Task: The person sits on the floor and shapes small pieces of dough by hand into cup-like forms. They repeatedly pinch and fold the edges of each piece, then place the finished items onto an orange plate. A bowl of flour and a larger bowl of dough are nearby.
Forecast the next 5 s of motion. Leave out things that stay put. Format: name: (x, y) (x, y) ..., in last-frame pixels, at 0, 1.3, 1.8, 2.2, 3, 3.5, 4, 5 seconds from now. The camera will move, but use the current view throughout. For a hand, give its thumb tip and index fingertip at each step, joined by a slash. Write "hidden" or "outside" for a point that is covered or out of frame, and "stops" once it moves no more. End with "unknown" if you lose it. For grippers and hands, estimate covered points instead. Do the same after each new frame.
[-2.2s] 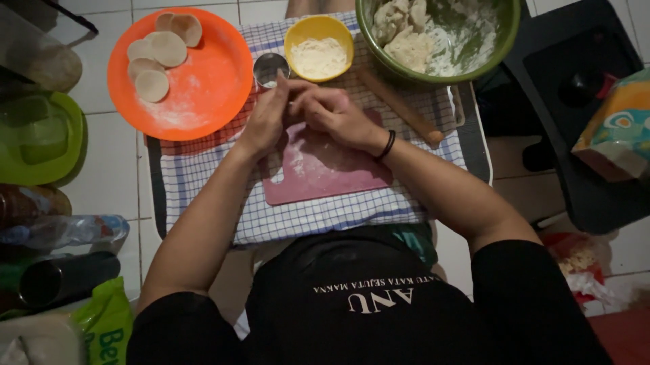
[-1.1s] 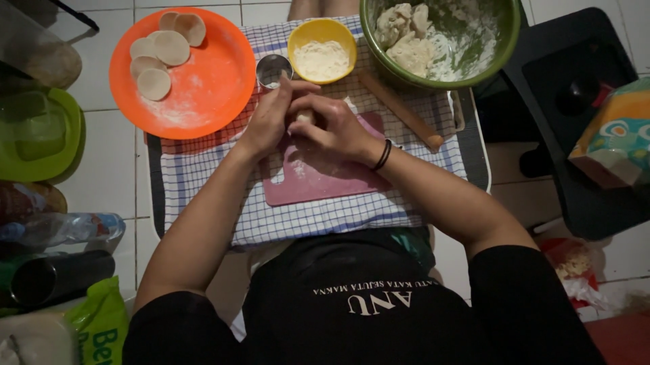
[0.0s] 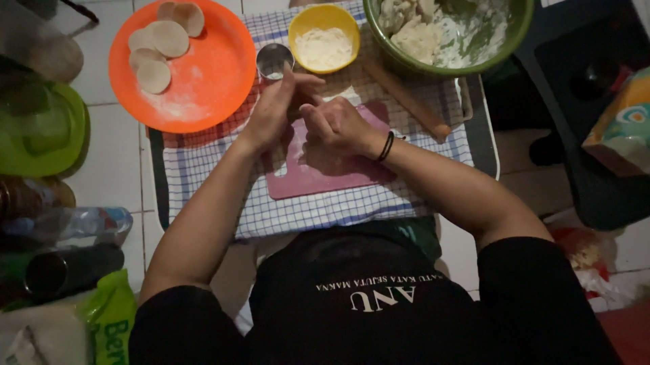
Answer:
right hand: (306, 111)/(324, 138) (302, 112)/(287, 103) (301, 104)/(314, 125) (306, 96)/(332, 128) (302, 106)/(292, 100) (300, 114)/(296, 112) (315, 84)/(338, 113) (308, 99)/(283, 83)

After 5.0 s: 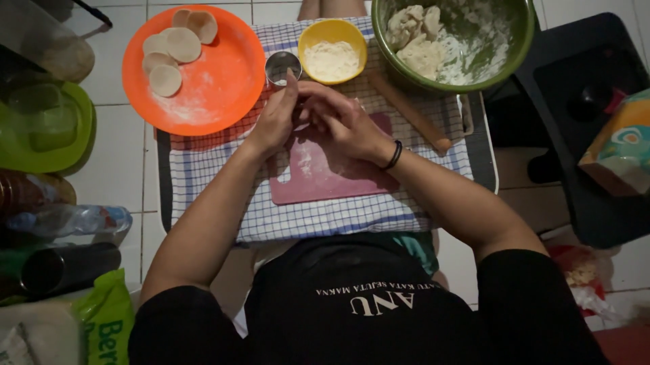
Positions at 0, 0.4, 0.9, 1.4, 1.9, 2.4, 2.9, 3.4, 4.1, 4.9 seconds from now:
right hand: (316, 107)/(293, 90) (319, 98)/(318, 137) (306, 119)/(307, 121) (310, 113)/(300, 116) (307, 124)/(293, 103) (308, 121)/(299, 124) (309, 118)/(301, 123) (305, 123)/(296, 120) (306, 128)/(297, 113) (303, 130)/(302, 122)

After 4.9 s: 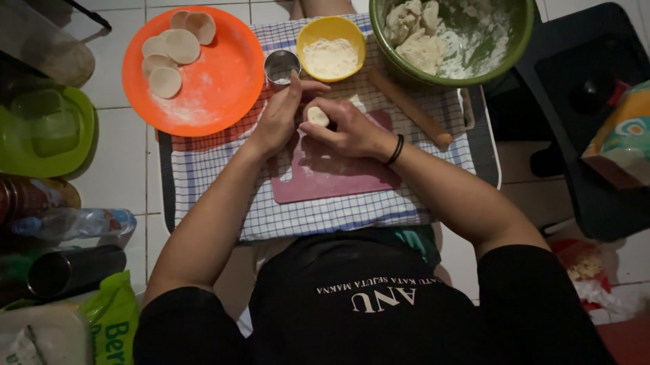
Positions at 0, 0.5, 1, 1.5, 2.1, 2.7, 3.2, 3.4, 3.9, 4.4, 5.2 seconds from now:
small piece of pale dough: (318, 117) (314, 107) (316, 112) (317, 105) (314, 103) (320, 106) (320, 105) (320, 108) (318, 105) (321, 111) (319, 120)
right hand: (301, 128)/(301, 119) (307, 116)/(294, 108) (301, 126)/(298, 109) (310, 112)/(298, 96) (313, 104)/(298, 97) (316, 105)/(300, 105) (313, 114)/(301, 103) (313, 115)/(301, 104) (312, 115)/(295, 97) (310, 119)/(300, 124) (310, 124)/(302, 120)

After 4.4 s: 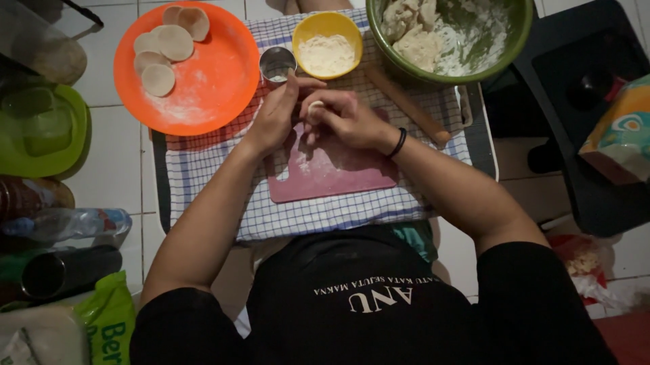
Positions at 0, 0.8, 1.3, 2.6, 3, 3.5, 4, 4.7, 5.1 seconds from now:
small piece of pale dough: (315, 108) (313, 117) (310, 117) (307, 104) (308, 109) (309, 118) (311, 123) (306, 116) (308, 123)
right hand: (304, 116)/(294, 121) (304, 122)/(296, 117) (302, 125)/(295, 116) (310, 110)/(296, 90) (307, 121)/(295, 94) (303, 135)/(297, 114) (306, 132)/(294, 118) (301, 133)/(290, 111) (302, 122)/(298, 126)

